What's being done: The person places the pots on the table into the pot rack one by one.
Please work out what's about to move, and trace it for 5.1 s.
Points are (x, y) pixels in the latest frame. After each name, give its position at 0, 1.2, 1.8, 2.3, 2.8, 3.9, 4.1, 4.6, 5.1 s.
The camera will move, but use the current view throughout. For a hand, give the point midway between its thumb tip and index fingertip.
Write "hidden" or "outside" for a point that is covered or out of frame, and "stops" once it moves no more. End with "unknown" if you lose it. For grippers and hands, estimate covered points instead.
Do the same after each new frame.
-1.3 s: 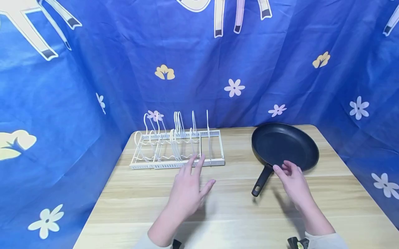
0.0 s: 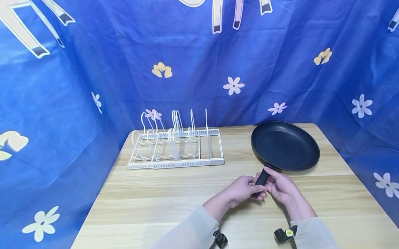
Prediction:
black frying pan: (285, 147) (284, 147) (284, 144) (283, 139) (282, 134) (262, 129) (259, 127) (255, 123) (246, 115)
left hand: (256, 189) (257, 193) (258, 201) (257, 202) (260, 203) (249, 210) (250, 211) (247, 209) (243, 205)
right hand: (253, 170) (253, 173) (251, 176) (251, 173) (250, 171) (237, 173) (235, 173) (232, 170) (226, 166)

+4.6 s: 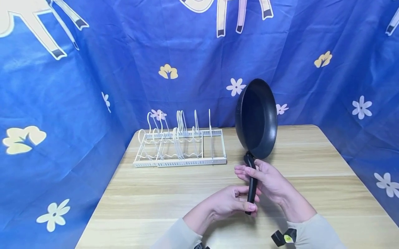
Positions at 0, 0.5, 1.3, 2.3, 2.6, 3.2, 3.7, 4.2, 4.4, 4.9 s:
black frying pan: (256, 122) (248, 114) (230, 103) (202, 109) (204, 118) (203, 126) stops
left hand: (248, 205) (244, 201) (232, 196) (215, 195) (216, 196) (214, 196) (213, 195) (211, 192) (210, 190) (208, 193)
right hand: (234, 167) (228, 163) (212, 159) (192, 164) (194, 166) (193, 169) (193, 169) (194, 169) (197, 167) (199, 171)

